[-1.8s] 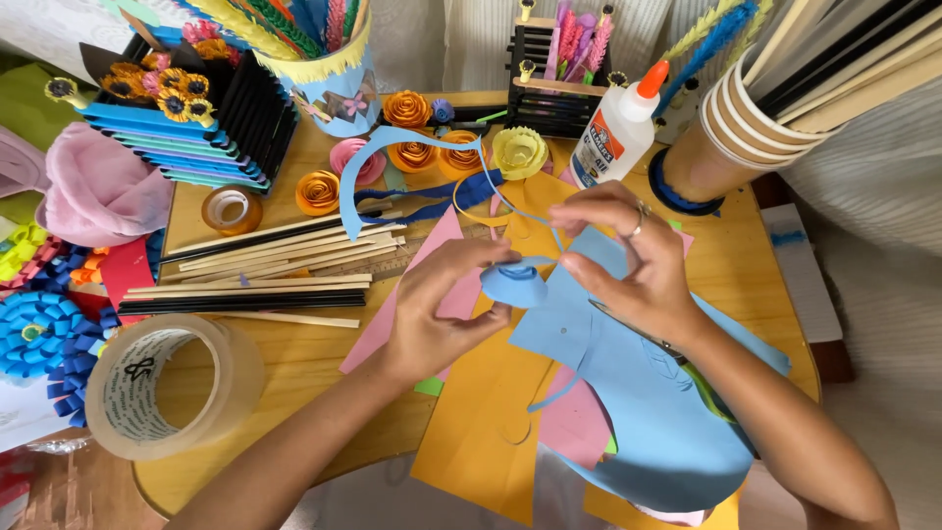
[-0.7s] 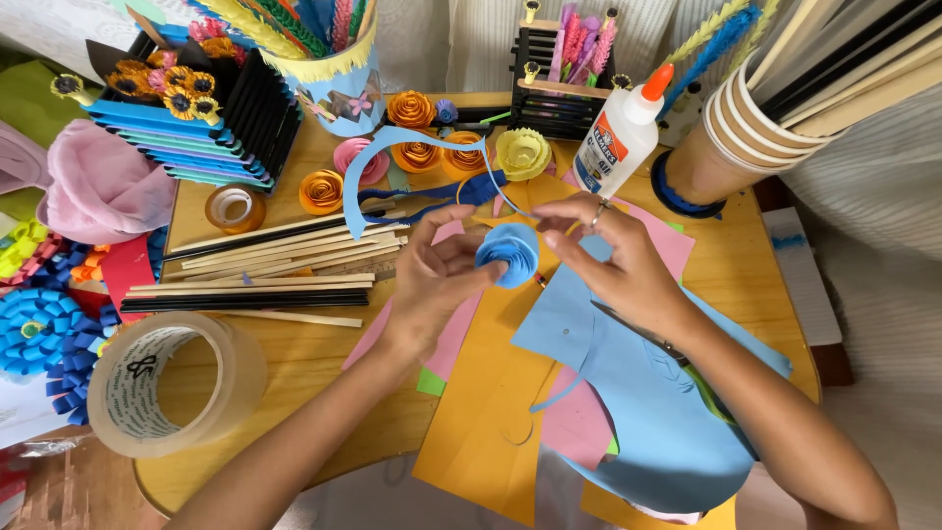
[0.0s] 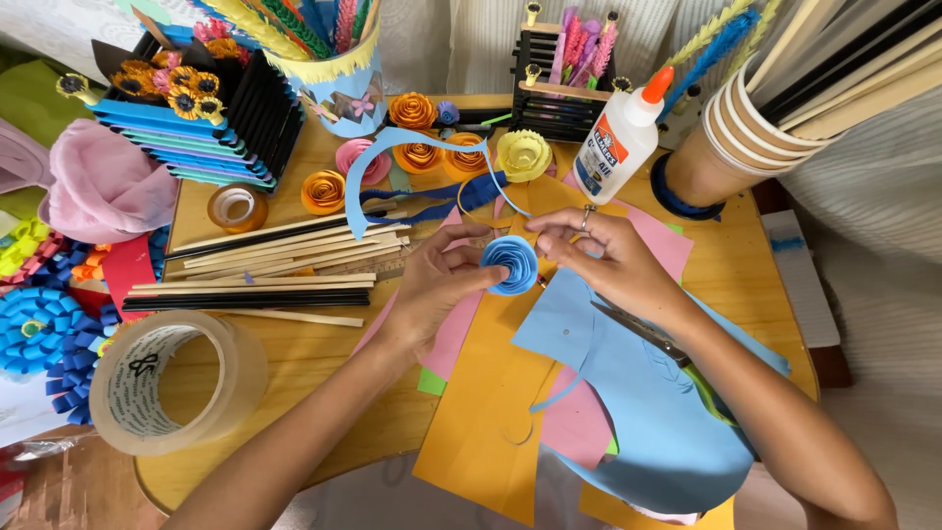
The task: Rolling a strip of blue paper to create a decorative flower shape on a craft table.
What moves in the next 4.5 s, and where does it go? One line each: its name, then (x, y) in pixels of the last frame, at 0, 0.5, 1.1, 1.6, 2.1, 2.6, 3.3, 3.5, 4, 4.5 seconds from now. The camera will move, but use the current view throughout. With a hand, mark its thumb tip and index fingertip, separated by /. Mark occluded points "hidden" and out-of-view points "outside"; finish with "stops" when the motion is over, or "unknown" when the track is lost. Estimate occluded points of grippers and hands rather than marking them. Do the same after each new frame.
left hand: (510, 274)/(492, 229) (517, 289)/(496, 232) (521, 280)/(502, 231) (511, 268)/(506, 247) (508, 272)/(504, 255) (506, 267)/(502, 250) (509, 274)/(502, 248) (511, 276)/(501, 241) stops
right hand: (541, 240)/(527, 226) (522, 275)/(513, 234) (529, 260)/(517, 226) (530, 265)/(521, 257) (540, 267)/(520, 270) (530, 274)/(532, 268) (540, 261)/(522, 264) (533, 268)/(519, 264) (528, 260)/(539, 253) (536, 263)/(525, 260)

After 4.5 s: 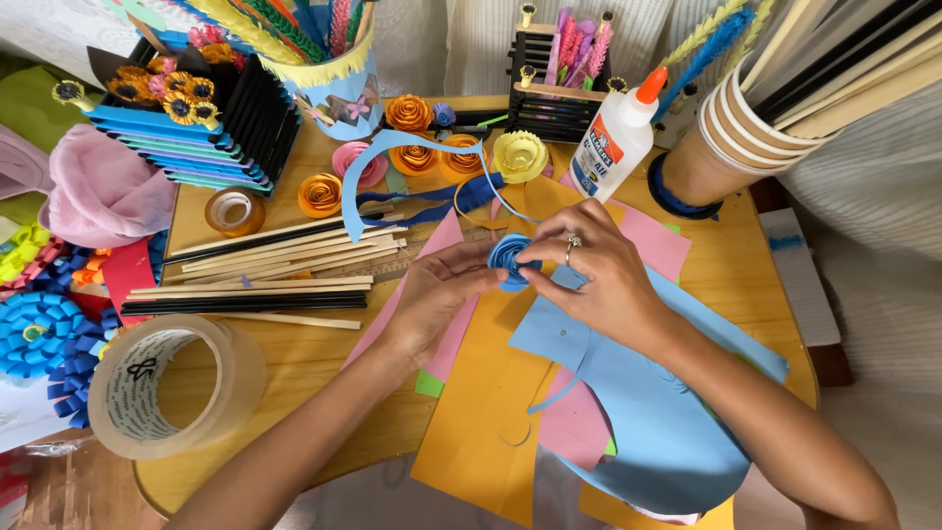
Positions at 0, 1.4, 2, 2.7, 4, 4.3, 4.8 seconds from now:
rolled light blue paper flower: (512, 262) (515, 280) (514, 283) (511, 261) (505, 274) stops
left hand: (509, 279)/(503, 241) (503, 274)/(503, 250) (468, 275)/(485, 219) (472, 292)/(489, 209) (515, 311)/(500, 220) (508, 307)/(503, 221) (507, 304)/(505, 227)
right hand: (533, 263)/(522, 260) (547, 247)/(535, 211) (529, 275)/(512, 265) (545, 288)/(527, 256) (528, 257)/(506, 252) (508, 277)/(504, 268) (525, 269)/(499, 261)

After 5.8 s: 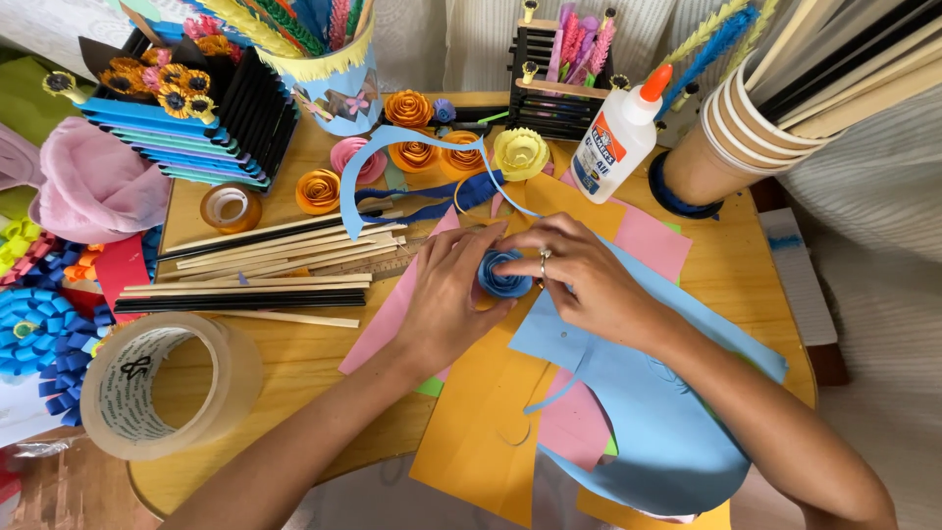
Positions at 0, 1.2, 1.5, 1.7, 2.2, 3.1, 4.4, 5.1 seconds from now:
left hand: (507, 303)/(504, 226) (518, 307)/(514, 234) (478, 269)/(493, 240) (503, 274)/(492, 239) (509, 300)/(494, 269) (510, 290)/(494, 278) (507, 285)/(496, 263) (500, 280)/(504, 245)
right hand: (542, 266)/(499, 273) (558, 245)/(521, 253) (536, 250)/(525, 242) (522, 266)/(526, 250) (521, 292)/(511, 258) (542, 240)/(536, 208) (573, 210)/(563, 200) (537, 266)/(517, 251)

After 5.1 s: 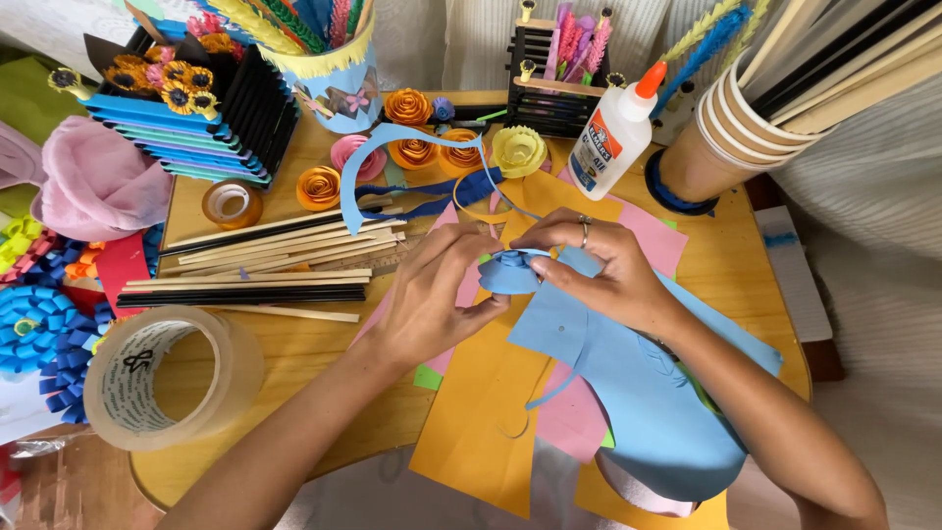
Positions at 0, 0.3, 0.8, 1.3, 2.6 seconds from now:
rolled light blue paper flower: (511, 272) (524, 272) (524, 271) (520, 266) (495, 245)
left hand: (498, 274)/(502, 239) (509, 282)/(514, 269) (513, 281)/(520, 267) (513, 295)/(514, 264) (492, 242)/(497, 249)
right hand: (534, 260)/(515, 245) (540, 250)/(525, 252) (541, 245)/(541, 260) (609, 171)/(579, 198) (659, 206)/(647, 201)

